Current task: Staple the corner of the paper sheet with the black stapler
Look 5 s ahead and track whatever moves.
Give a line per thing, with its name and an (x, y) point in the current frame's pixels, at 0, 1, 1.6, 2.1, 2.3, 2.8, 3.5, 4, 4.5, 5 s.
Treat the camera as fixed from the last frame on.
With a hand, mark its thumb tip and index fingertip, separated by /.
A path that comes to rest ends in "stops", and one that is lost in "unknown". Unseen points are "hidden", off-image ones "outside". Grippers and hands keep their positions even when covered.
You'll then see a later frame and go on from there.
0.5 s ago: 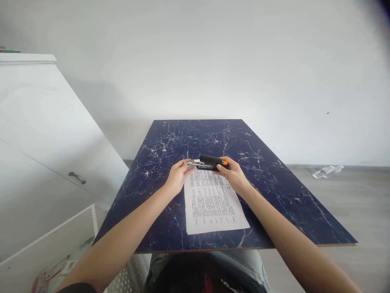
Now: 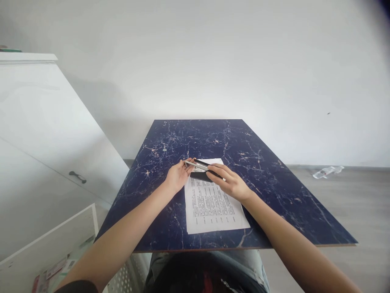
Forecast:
small strip of staples: hidden hidden (208, 172) (238, 149) stops
small strip of staples: hidden hidden hidden hidden (165, 149) (186, 160) (190, 167) (190, 167) (191, 168) (188, 161)
left hand: (183, 159)/(190, 158) (190, 158)/(195, 154) (210, 179)/(210, 169) (165, 150)/(166, 147) (165, 150)/(167, 150) (191, 163)/(190, 161) (193, 171)/(193, 169) (193, 172)/(194, 169) (192, 171)/(195, 170) (190, 162)/(193, 159)
right hand: (217, 178)/(206, 175) (215, 173)/(214, 169) (214, 170)/(209, 170) (237, 148)/(240, 149) (236, 147)/(239, 145) (216, 160)/(214, 162) (209, 166)/(208, 163) (208, 171)/(206, 164) stops

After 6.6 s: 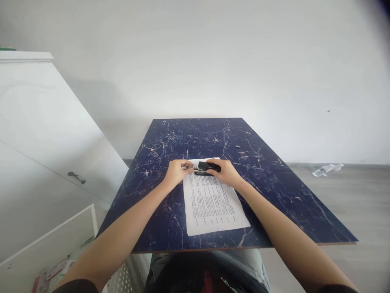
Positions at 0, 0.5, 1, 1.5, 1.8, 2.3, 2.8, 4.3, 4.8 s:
black stapler with orange button: (208, 168) (208, 168) (208, 168) (208, 168) (208, 168) (209, 166) (209, 165) (229, 161) (224, 161)
printed paper sheet: (213, 198) (213, 198) (213, 198) (213, 198) (213, 198) (213, 198) (213, 198) (204, 202) (203, 202)
left hand: (194, 171)/(194, 166) (195, 171)/(194, 167) (195, 171)/(194, 167) (194, 171)/(195, 167) (191, 173)/(192, 166) (195, 172)/(195, 165) (198, 175)/(201, 163) (204, 165)/(210, 166) (204, 165)/(210, 167)
right hand: (209, 170)/(205, 164) (209, 170)/(205, 164) (209, 170)/(205, 164) (208, 170)/(205, 164) (209, 170)/(205, 164) (209, 172)/(208, 165) (209, 170)/(209, 162) (229, 165)/(228, 158) (221, 146)/(219, 152)

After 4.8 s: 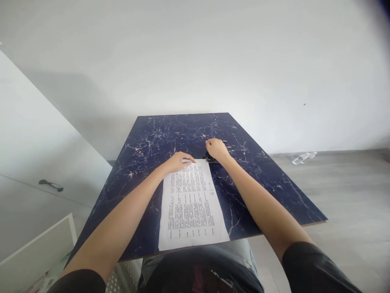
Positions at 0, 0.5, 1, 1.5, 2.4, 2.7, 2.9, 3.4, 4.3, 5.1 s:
black stapler with orange button: (211, 157) (215, 157) (221, 156) (213, 157) (193, 168) (188, 174) (191, 172) (211, 169) (250, 163) (250, 163)
printed paper sheet: (191, 200) (191, 200) (192, 200) (192, 200) (193, 201) (193, 200) (194, 200) (213, 194) (250, 184) (250, 184)
left hand: (191, 163)/(197, 164) (191, 163)/(197, 163) (190, 163)/(197, 163) (191, 163)/(197, 164) (189, 162)/(193, 163) (189, 161)/(191, 161) (183, 154)/(189, 155) (181, 163)/(187, 163) (186, 169)/(191, 173) (213, 197)/(218, 193)
right hand: (207, 142)/(205, 149) (206, 146)/(205, 150) (205, 150)/(204, 151) (206, 151)/(208, 153) (196, 170)/(192, 167) (192, 176)/(183, 169) (197, 177)/(196, 173) unknown

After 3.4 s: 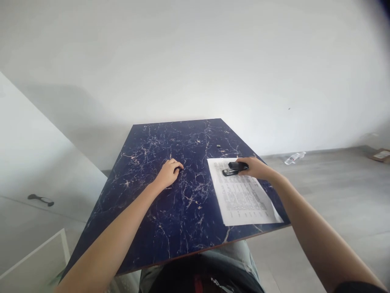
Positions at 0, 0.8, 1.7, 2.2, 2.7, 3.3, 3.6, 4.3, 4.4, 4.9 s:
black stapler with orange button: (207, 174) (242, 166) (242, 166) (242, 166) (238, 166) (161, 175) (173, 170) (160, 177) (155, 178) (155, 178)
printed paper sheet: (210, 198) (243, 185) (243, 185) (243, 185) (242, 189) (162, 201) (165, 202) (157, 205) (151, 206) (150, 206)
left hand: (177, 169)/(184, 169) (182, 175)/(188, 178) (210, 200)/(214, 197) (212, 205)/(218, 201) (218, 218)/(220, 222) (232, 240)/(232, 245) (159, 161)/(166, 165) (146, 163)/(150, 161) (145, 163)/(148, 161) (140, 164)/(142, 168)

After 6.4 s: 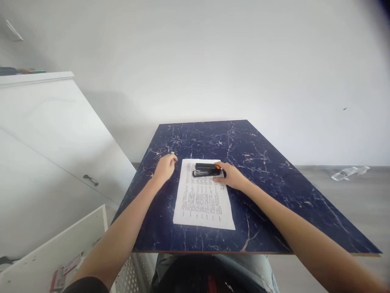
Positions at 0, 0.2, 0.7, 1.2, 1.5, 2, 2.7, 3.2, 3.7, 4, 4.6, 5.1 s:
black stapler with orange button: (207, 169) (221, 167) (222, 172) (220, 174) (218, 173) (218, 174) (220, 172) (213, 175) (222, 171) (219, 172) stops
printed paper sheet: (203, 193) (214, 191) (223, 198) stops
small strip of staples: hidden hidden hidden hidden hidden hidden hidden hidden hidden (196, 162) (210, 179) (250, 147)
left hand: (173, 161)/(179, 162) (203, 178)/(206, 169) (215, 193)/(209, 173) (212, 194)/(206, 176) (198, 175)/(202, 168) (189, 172)/(197, 170) (194, 165)/(196, 163) (195, 165)/(198, 164) (184, 159)/(184, 157) (197, 164)/(196, 161) (213, 183)/(207, 177) (185, 159)/(185, 163)
right hand: (215, 179)/(213, 166) (233, 175)/(228, 166) (234, 176)/(229, 167) (229, 176)/(226, 169) (229, 165)/(225, 167) (229, 167)/(225, 167) (225, 175)/(225, 171) (227, 182)/(215, 181) (225, 174)/(226, 169) (223, 176)/(224, 165) (216, 189)/(210, 183) (250, 148)/(252, 150)

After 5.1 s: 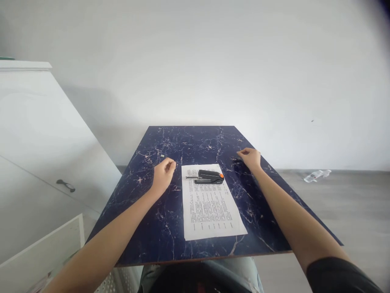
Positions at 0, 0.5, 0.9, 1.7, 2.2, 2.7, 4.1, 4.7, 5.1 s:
small strip of staples: (163, 155) (163, 155) (163, 155) (163, 155) (163, 155) (163, 155) hidden (168, 160) (189, 173)
left hand: (176, 163)/(176, 167) (187, 180)/(186, 179) (196, 181)/(197, 180) (197, 180)/(196, 176) (167, 164)/(170, 164) (189, 185)/(194, 177) (163, 162)/(166, 155) (171, 164)/(173, 162) (195, 175)/(194, 172)
right hand: (238, 152)/(239, 155) (225, 166)/(224, 164) (213, 181)/(212, 175) (212, 181)/(211, 176) (212, 183)/(213, 178) (212, 183)/(214, 178) (212, 183)/(215, 179) (213, 183)/(213, 177) (219, 168)/(214, 173)

